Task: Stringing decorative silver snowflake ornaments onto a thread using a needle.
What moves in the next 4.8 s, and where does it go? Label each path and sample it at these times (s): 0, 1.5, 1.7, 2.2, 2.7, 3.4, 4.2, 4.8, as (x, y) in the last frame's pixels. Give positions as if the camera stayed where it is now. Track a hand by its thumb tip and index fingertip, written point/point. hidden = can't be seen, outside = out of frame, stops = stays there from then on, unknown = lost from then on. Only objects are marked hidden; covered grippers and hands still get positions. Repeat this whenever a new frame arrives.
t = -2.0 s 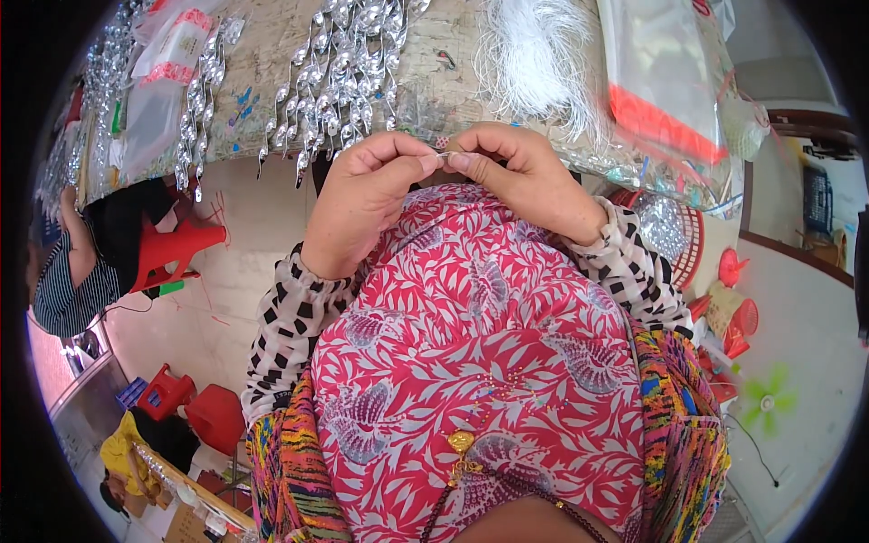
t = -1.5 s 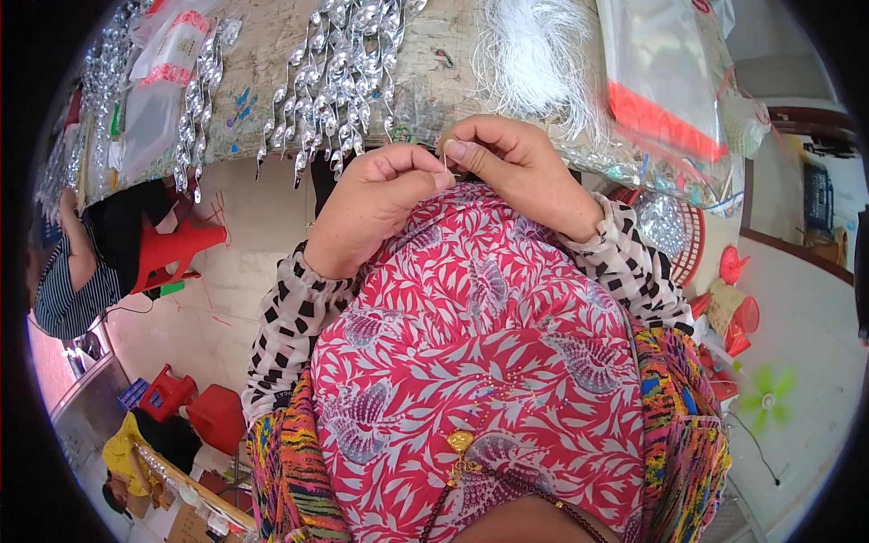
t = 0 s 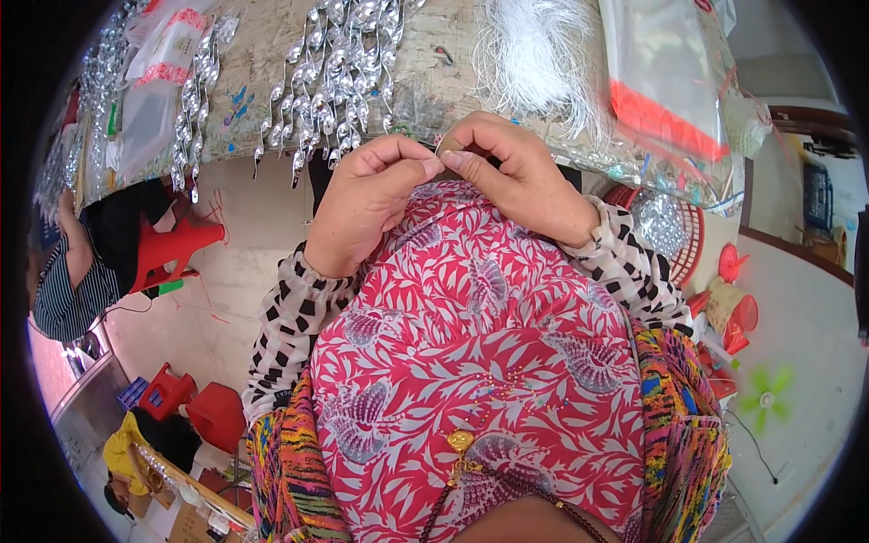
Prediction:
white thread: (439, 147) (437, 150) (438, 152) (439, 153) (442, 156) (450, 176) (460, 258) (470, 263)
right hand: (453, 161)/(453, 154) (459, 159)/(460, 150) (457, 161)/(458, 153) (456, 162)/(456, 156) (464, 160)/(468, 156) (499, 186)/(493, 173) (487, 258)/(483, 249) (501, 262)/(494, 260)

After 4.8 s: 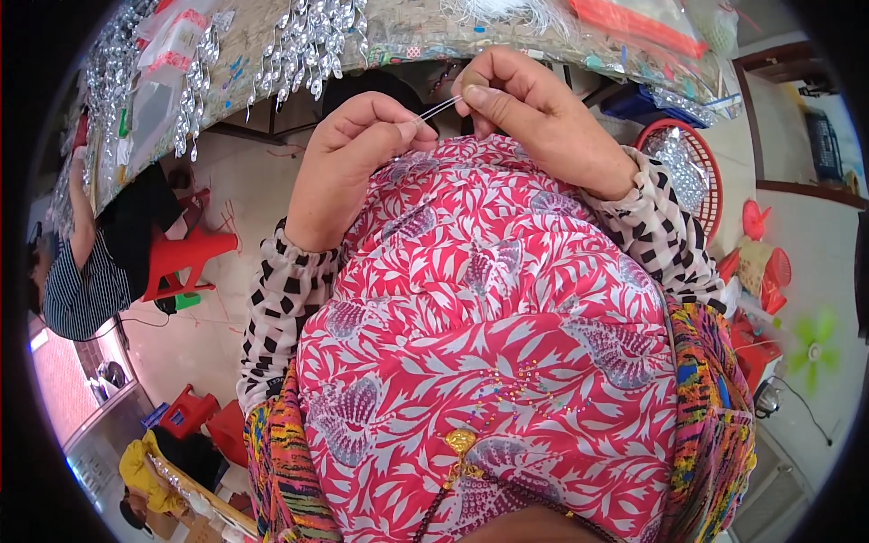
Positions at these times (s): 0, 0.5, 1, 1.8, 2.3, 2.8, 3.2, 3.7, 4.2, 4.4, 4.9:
silver spiral ornament: hidden (409, 228) (314, 155) (301, 153) (301, 157) (300, 156) hidden hidden hidden hidden hidden
white thread: (437, 109) (455, 109) (463, 116) (434, 113) (437, 108) (450, 95) (474, 81) (477, 81) (489, 77) (486, 79) (497, 78)
left hand: (405, 121)/(418, 122) (422, 130)/(433, 130) (430, 138)/(437, 141) (414, 122)/(423, 122) (412, 120)/(423, 120) (434, 85)/(458, 96) (463, 69)/(470, 90) (468, 82)/(472, 94) (479, 81)/(484, 84) stops
right hand: (467, 95)/(463, 103) (482, 94)/(478, 100) (484, 94)/(477, 100) (465, 121)/(471, 129) (466, 123)/(461, 130) (467, 109)/(472, 113) (489, 87)/(496, 90) (492, 81)/(496, 80) (502, 77)/(501, 74) (504, 77)/(497, 75) (514, 81)/(499, 60)

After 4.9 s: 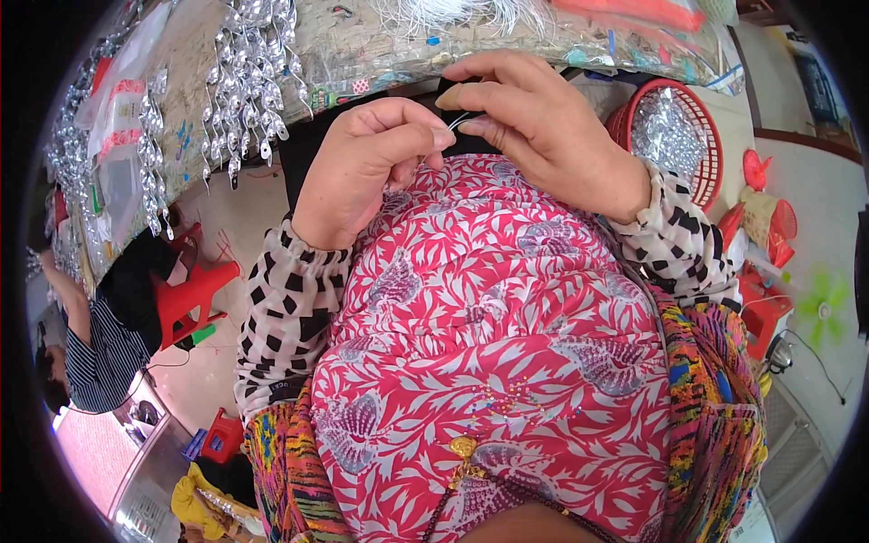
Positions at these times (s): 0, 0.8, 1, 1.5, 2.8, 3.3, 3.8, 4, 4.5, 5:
silver spiral ornament: hidden hidden hidden hidden hidden (408, 151) (174, 117) (128, 138) (155, 115) hidden
white thread: (458, 119) (419, 81) (424, 87) (413, 117) (481, 68) (495, 75) hidden hidden hidden hidden
left hand: (437, 132)/(446, 134) (404, 109)/(412, 102) (401, 116)/(408, 110) (403, 130)/(413, 128) (395, 152)/(397, 155) (401, 183)/(388, 187) (177, 181)/(199, 175) (130, 150)/(135, 156) (172, 125)/(142, 134) (196, 126)/(174, 118)
right hand: (479, 120)/(456, 99) (450, 98)/(440, 98) (452, 103)/(441, 93) (457, 156)/(424, 134) outside (605, 19)/outside (461, 67)/(454, 59) (473, 67)/(466, 61) (479, 119)/(472, 110) (495, 152)/(492, 147)

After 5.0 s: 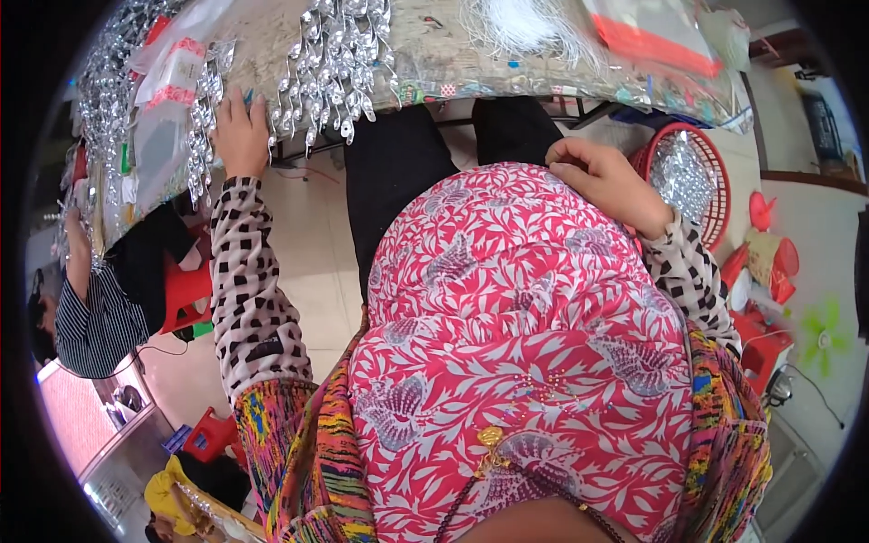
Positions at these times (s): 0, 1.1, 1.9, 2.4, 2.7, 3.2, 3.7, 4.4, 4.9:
left hand: (259, 101)/(237, 87) (246, 102)/(234, 95) (251, 98)/(241, 88) (240, 121)/(230, 106) (240, 125)/(230, 110) (252, 116)/(241, 102) (262, 116)/(251, 95) (244, 105)/(237, 92) outside/(337, 13)
right hand: (559, 168)/(554, 164) (568, 179)/(560, 180) (568, 180)/(563, 183) (516, 135)/(510, 131) (523, 155)/(512, 144) (498, 147)/(484, 137) (469, 147)/(461, 138) (516, 145)/(500, 132) (550, 145)/(531, 136)

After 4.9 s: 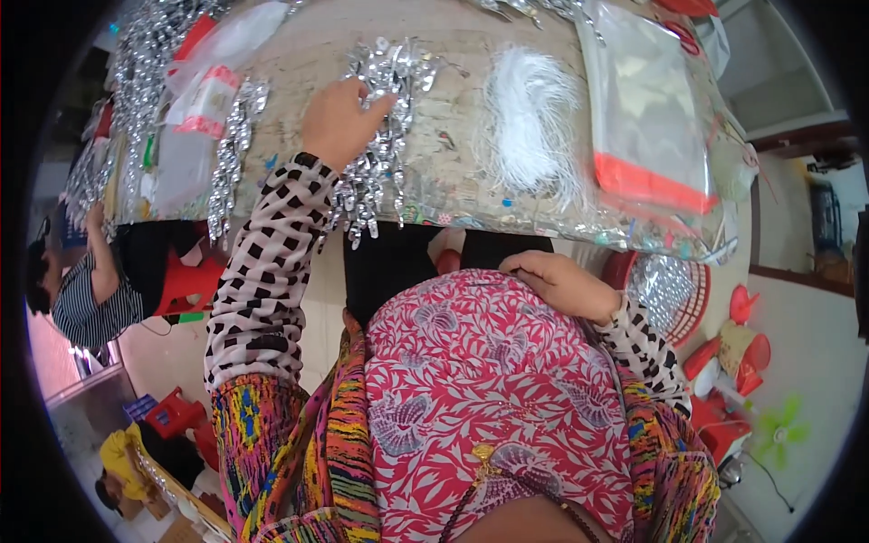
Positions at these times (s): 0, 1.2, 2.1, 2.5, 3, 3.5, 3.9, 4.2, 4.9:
silver spiral ornament: hidden (433, 181) (412, 176) (411, 154) (420, 164) (406, 157) (401, 156) (403, 162) (420, 213)
white thread: hidden (505, 131) (475, 141) (459, 162) (481, 142) (465, 159) (452, 173) (446, 188) (482, 163)
left hand: (392, 98)/(364, 101) (490, 126)/(486, 133) (463, 133)/(457, 136) (450, 154)/(444, 161) (439, 177)/(436, 167) (444, 164)/(441, 166) (434, 175)/(432, 181) (433, 186)/(430, 188) (434, 178)/(445, 195)
right hand: (522, 277)/(509, 264) (522, 118)/(521, 121) (489, 124)/(485, 89) (473, 167)/(473, 167) (496, 115)/(491, 121) (480, 152)/(481, 154) (474, 139)/(471, 110) (455, 188)/(449, 187) (467, 168)/(463, 165)

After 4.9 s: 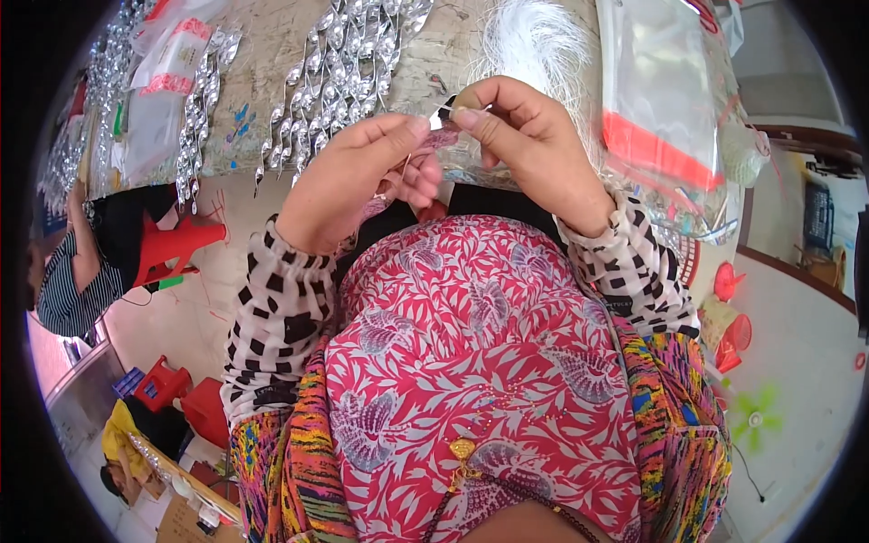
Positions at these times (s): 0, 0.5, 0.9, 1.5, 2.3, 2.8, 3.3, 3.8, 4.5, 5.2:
silver spiral ornament: (405, 166) (407, 148) (418, 145) (432, 144) (428, 131) (415, 120) (419, 126) (376, 112) (379, 151) (389, 156)
white thread: (481, 111) (497, 106) (465, 96) (459, 103) (454, 94) (457, 89) (459, 80) (419, 63) hidden hidden
left hand: (423, 125)/(435, 145) (421, 106)/(434, 113) (433, 117)/(438, 114) (442, 130)/(447, 110) (426, 136)/(434, 108) (413, 132)/(419, 110) (420, 137)/(426, 108) (384, 117)/(389, 89) (384, 162)/(391, 134) (392, 164)/(398, 139)
right hand: (463, 116)/(458, 112) (481, 114)/(482, 106) (477, 110)/(481, 103) (467, 114)/(476, 78) (450, 109)/(457, 78) (448, 109)/(456, 83) (441, 104)/(445, 78) (399, 79)/(397, 73) (445, 93)/(449, 84) (440, 74)/(442, 70)

